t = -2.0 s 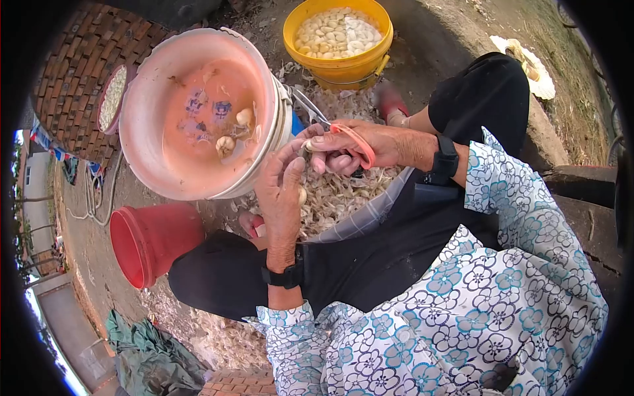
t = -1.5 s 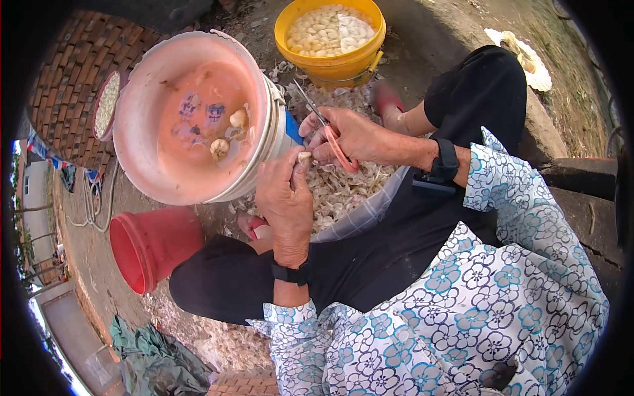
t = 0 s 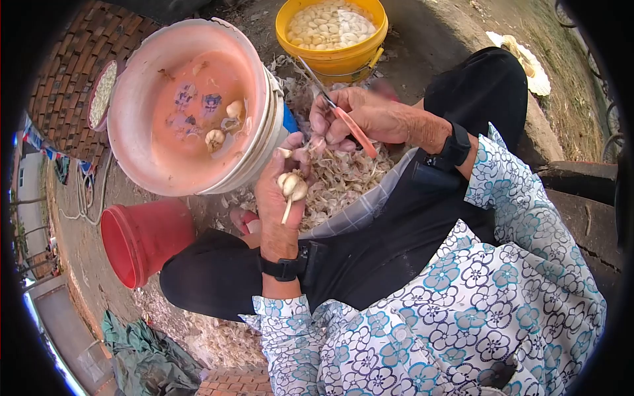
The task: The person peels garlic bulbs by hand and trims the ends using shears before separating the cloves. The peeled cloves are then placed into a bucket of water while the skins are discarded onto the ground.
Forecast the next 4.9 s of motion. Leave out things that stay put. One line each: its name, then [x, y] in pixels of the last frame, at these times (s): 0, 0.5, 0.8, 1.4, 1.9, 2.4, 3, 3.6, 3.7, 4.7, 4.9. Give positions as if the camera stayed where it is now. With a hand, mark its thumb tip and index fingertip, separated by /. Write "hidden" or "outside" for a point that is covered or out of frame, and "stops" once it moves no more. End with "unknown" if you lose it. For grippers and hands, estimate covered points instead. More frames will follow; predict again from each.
shears with salmon-pink handles: [337, 109] [310, 147] [317, 13] [305, 160] [319, 140] [320, 126] [323, 127] [322, 128] [318, 135] [309, 157] [321, 155]
garlic bulb with stem: [292, 186] [305, 185] [297, 170] [294, 172] [291, 173] [301, 187] [304, 185] [307, 183] [312, 182] [310, 187] [316, 189]
left hand: [277, 150]/[291, 143] [298, 144]/[308, 138] [269, 144]/[299, 138] [271, 144]/[287, 149] [272, 144]/[282, 148] [305, 154]/[294, 130] [300, 156]/[297, 147] [301, 148]/[304, 140] [301, 146]/[311, 142] [290, 150]/[312, 152] [292, 147]/[325, 151]
right hand: [331, 141]/[321, 133] [319, 162]/[299, 149] [328, 25]/[315, 14] [316, 170]/[310, 151] [308, 167]/[301, 165] [308, 142]/[292, 142] [320, 146]/[302, 130] [318, 144]/[303, 133] [319, 148]/[302, 138] [319, 162]/[300, 151] [321, 172]/[313, 169]

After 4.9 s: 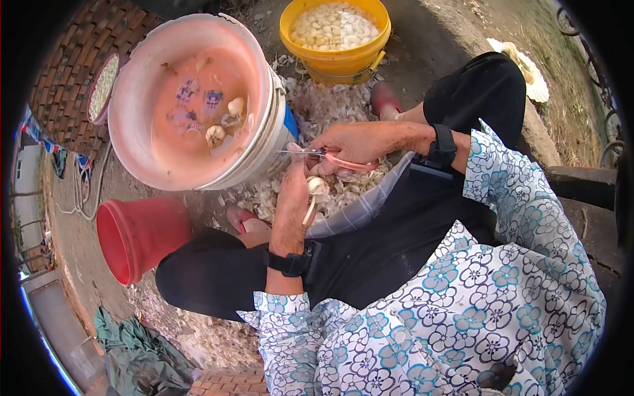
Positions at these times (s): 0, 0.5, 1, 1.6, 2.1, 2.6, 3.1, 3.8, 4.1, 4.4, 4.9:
shears with salmon-pink handles: [322, 153] [316, 117] [311, 152] [322, 144] [327, 126] [325, 112] [328, 110] [346, 95] [321, 117] [319, 140] [315, 136]
garlic bulb with stem: [316, 187] [294, 161] [297, 161] [297, 168] [291, 171] [290, 173] [289, 169] [296, 181] [298, 177] [308, 177] [293, 161]
garlic clove: hidden hidden hidden [307, 163] [311, 146] [306, 142] [308, 143] [297, 149] [301, 149] [316, 154] hidden
left hand: [294, 144]/[326, 149] [271, 143]/[287, 134] [275, 145]/[299, 141] [280, 142]/[294, 153] [313, 152]/[309, 139] [302, 154]/[295, 139] [305, 152]/[299, 140] [289, 146]/[303, 147] [292, 141]/[307, 144] [299, 146]/[318, 148] [264, 148]/[295, 131]
right hand: [322, 170]/[314, 167] [324, 131]/[315, 120] [317, 162]/[311, 144] [311, 159]/[304, 165] [317, 138]/[315, 153] [316, 141]/[319, 124] [317, 134]/[320, 114] [335, 130]/[323, 125] [331, 130]/[306, 122] [325, 164]/[317, 148] [323, 145]/[316, 133]

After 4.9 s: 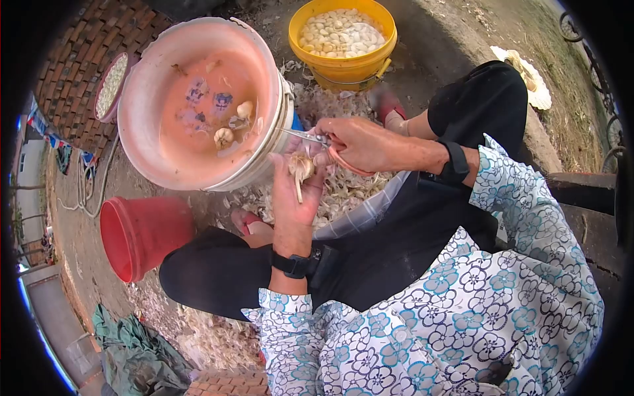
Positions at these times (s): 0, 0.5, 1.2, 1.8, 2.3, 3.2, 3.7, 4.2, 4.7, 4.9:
shears with salmon-pink handles: [323, 142] [317, 148] [332, 138] [335, 128] [337, 127] [330, 144] [330, 145] [317, 146] [328, 154] [337, 137]
garlic bulb with stem: [300, 165] [301, 168] [303, 172] hidden hidden [315, 182] [308, 162] [298, 156] [307, 171] [300, 170]
left hand: [273, 151]/[303, 136] [290, 144]/[301, 140] [291, 145]/[313, 147] [316, 157]/[310, 144] [320, 156]/[315, 151] [313, 153]/[318, 146] [289, 148]/[293, 127] [299, 147]/[295, 139] [296, 152]/[310, 159] [292, 150]/[308, 159]
right hand: [330, 151]/[324, 138] [318, 165]/[312, 139] [320, 154]/[308, 152] [325, 147]/[315, 134] [329, 143]/[319, 132] [344, 158]/[322, 147] [329, 159]/[321, 146] [328, 155]/[314, 135] [322, 167]/[312, 153] [324, 154]/[316, 151]

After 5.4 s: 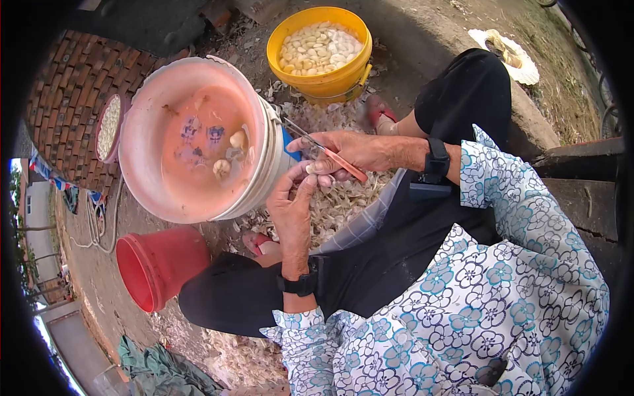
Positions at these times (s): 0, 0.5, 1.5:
shears with salmon-pink handles: [324, 149] [326, 149] [317, 161]
garlic clove: [311, 169] [307, 174] [298, 170]
left hand: [311, 175]/[307, 163] [307, 177]/[304, 173] [294, 171]/[307, 177]
right hand: [313, 168]/[294, 156] [324, 162]/[293, 150] [312, 172]/[312, 169]

